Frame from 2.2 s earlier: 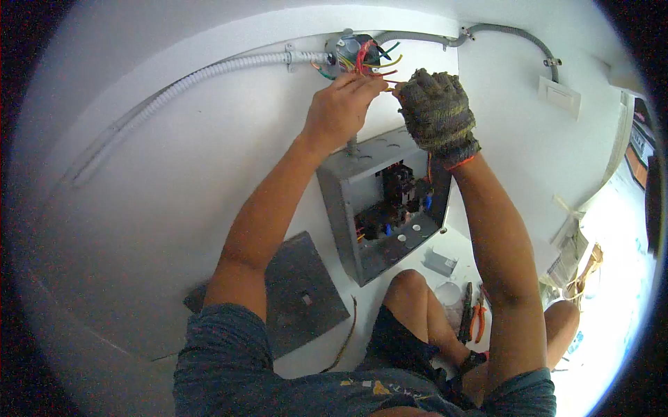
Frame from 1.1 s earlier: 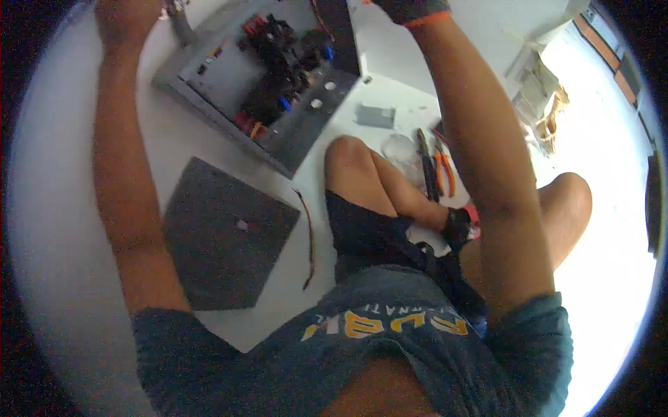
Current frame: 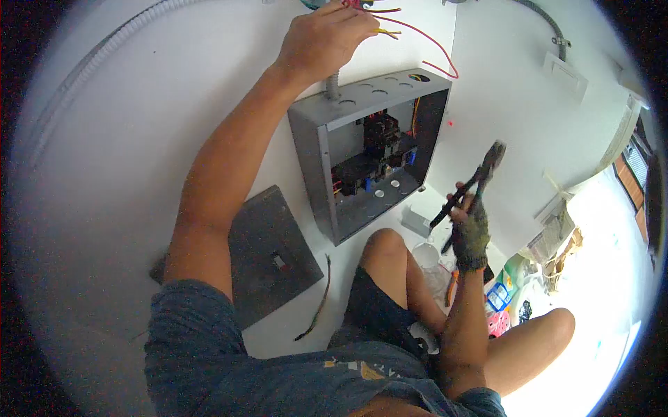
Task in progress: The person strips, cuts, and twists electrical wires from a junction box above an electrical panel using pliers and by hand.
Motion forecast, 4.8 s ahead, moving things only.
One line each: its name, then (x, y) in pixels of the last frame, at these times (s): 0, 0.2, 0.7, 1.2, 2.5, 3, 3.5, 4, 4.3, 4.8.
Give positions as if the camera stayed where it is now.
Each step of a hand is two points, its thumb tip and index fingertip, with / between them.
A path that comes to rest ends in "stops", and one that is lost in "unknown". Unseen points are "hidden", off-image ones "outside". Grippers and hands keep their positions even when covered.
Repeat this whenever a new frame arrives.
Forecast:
large black-handled pliers: (475, 188) (473, 118) (480, 52) (475, 45) (442, 89) (466, 62) (441, 110) (477, 68) (470, 62) (464, 60)
pair of yellow wires: (382, 32) (382, 29) (377, 25) (376, 21) (378, 22) (374, 21) (378, 35) (375, 23) stops
right hand: (455, 204)/(459, 189) (469, 164)/(478, 125) (503, 78)/(486, 39) (503, 62)/(480, 24) (427, 135)/(431, 109) (481, 90)/(481, 45) (469, 136)/(443, 126) (480, 95)/(489, 60) (482, 85)/(483, 48) (481, 86)/(478, 45)

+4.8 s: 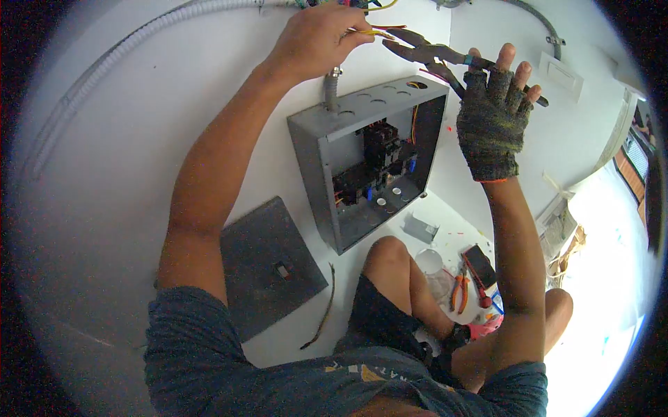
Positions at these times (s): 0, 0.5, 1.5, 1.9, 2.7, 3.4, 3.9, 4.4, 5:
large black-handled pliers: (461, 66) (426, 116) (443, 109) (471, 84) (435, 186) (441, 250) (413, 237) (391, 305) (399, 268)
orange-handled cutting pliers: (460, 288) (460, 288) (460, 288) (460, 288) (460, 288) (460, 288) (460, 288) (456, 274) (454, 36)
pair of yellow wires: (368, 32) (379, 41) (380, 39) (376, 34) (366, 54) (389, 31) (381, 29) (373, 28) (373, 28)
left hand: (367, 38)/(362, 30) (365, 41)/(362, 32) (368, 41)/(363, 33) (373, 41)/(365, 30) (364, 64)/(366, 49) (398, 59)/(392, 43) (434, 242)/(435, 223) (382, 333)/(389, 308) (383, 314)/(390, 299)
right hand: (479, 90)/(474, 50) (443, 167)/(420, 140) (453, 146)/(437, 139) (471, 111)/(483, 70) (432, 210)/(428, 198) (434, 259)/(439, 257) (425, 258)/(439, 238) (450, 274)/(455, 279) (466, 87)/(455, 52)

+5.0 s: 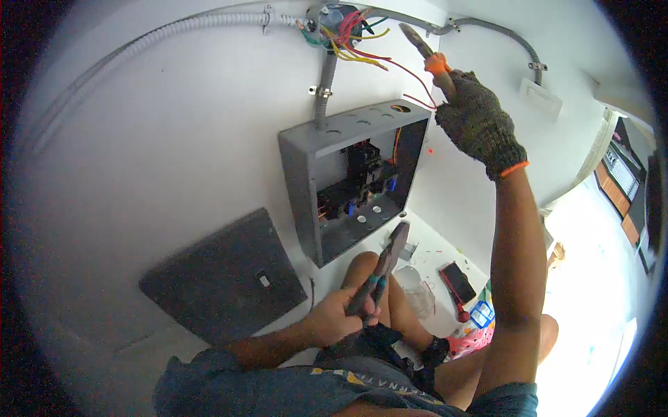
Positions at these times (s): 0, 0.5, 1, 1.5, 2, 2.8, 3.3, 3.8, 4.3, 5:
large black-handled pliers: (378, 276) (345, 131) (351, 100) (352, 99) (345, 92) (328, 98) (348, 106) (364, 105) (351, 106) (401, 204)
orange-handled cutting pliers: (436, 66) (420, 51) (416, 51) (416, 48) (412, 45) (416, 48) (401, 75) (405, 75) (411, 80) (473, 219)
left hand: (362, 320)/(369, 306) (345, 203)/(349, 157) (350, 154)/(350, 126) (347, 158)/(351, 123) (338, 147)/(342, 115) (301, 151)/(307, 124) (343, 155)/(345, 132) (358, 155)/(360, 136) (342, 154)/(360, 125) (374, 257)/(396, 229)
right hand: (444, 111)/(437, 79) (433, 87)/(429, 70) (432, 87)/(427, 69) (429, 84)/(427, 68) (432, 86)/(419, 54) (432, 75)/(419, 45) (401, 109)/(397, 87) (383, 96)/(392, 78) (395, 102)/(403, 83) (451, 224)/(468, 213)

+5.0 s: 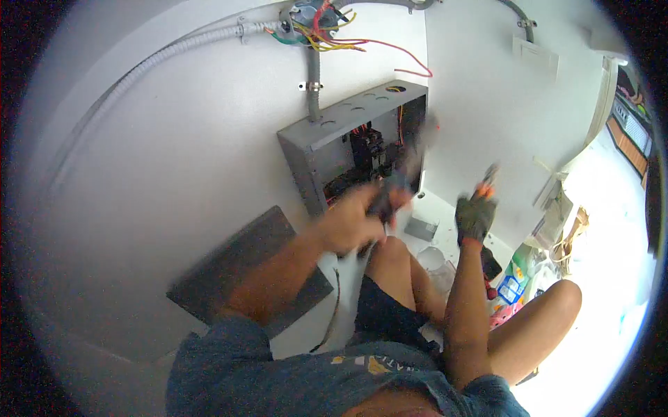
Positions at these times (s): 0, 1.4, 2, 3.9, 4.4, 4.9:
large black-handled pliers: (399, 182) (384, 332) (384, 332) (384, 332) (381, 303) (377, 269)
orange-handled cutting pliers: (484, 191) (440, 275) stops
green wires: (284, 39) (278, 4) (301, 13) hidden hidden hidden
left hand: (380, 239)/(401, 209) (277, 4)/(279, 12) (311, 20)/(309, 11) unknown
right hand: (464, 198)/(480, 185) (322, 74)/(325, 56) (327, 9)/outside unknown

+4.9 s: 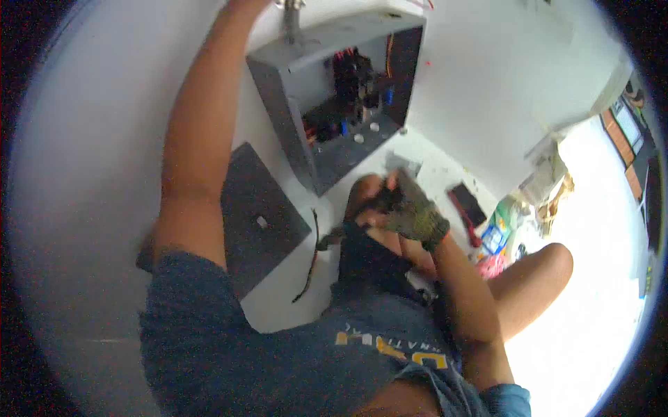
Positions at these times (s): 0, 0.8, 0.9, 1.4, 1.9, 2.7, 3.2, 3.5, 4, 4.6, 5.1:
large black-handled pliers: (365, 214) (396, 195) (424, 127) outside outside outside outside outside outside outside outside
right hand: (379, 219)/(390, 193) (393, 207)/(394, 191) (416, 163)/(422, 131) unknown

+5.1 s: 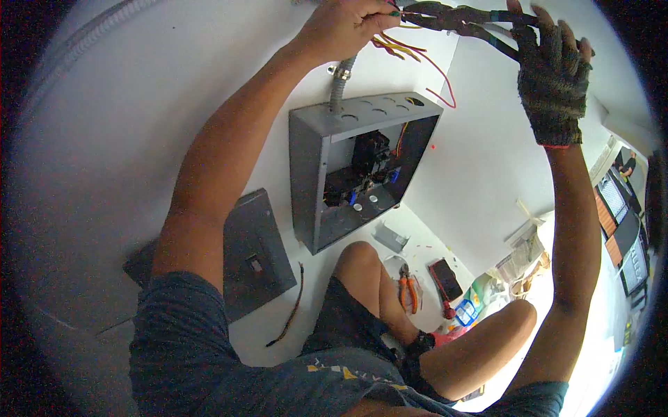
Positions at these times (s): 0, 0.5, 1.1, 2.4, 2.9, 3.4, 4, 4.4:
large black-handled pliers: (488, 23) (508, 54) (482, 50) (485, 195) (425, 278) stops
green wires: (395, 14) (395, 7) (391, 7) hidden hidden (398, 0) stops
twisted red wires: (390, 51) (390, 51) (390, 51) (390, 51) (390, 51) (390, 51) (341, 26) (383, 35)
left hand: (391, 20)/(389, 17) (389, 15)/(388, 13) (388, 20)/(385, 14) (399, 22)/(386, 2) outside (383, 44)/(395, 28) (323, 15)/(321, 19) (404, 90)/(418, 67)
right hand: (542, 44)/(528, 3) (531, 102)/(515, 62) (502, 87)/(498, 52) (478, 196)/(474, 169) (412, 280)/(418, 275) (408, 280)/(424, 269) (407, 280)/(424, 271) (410, 276)/(428, 262)

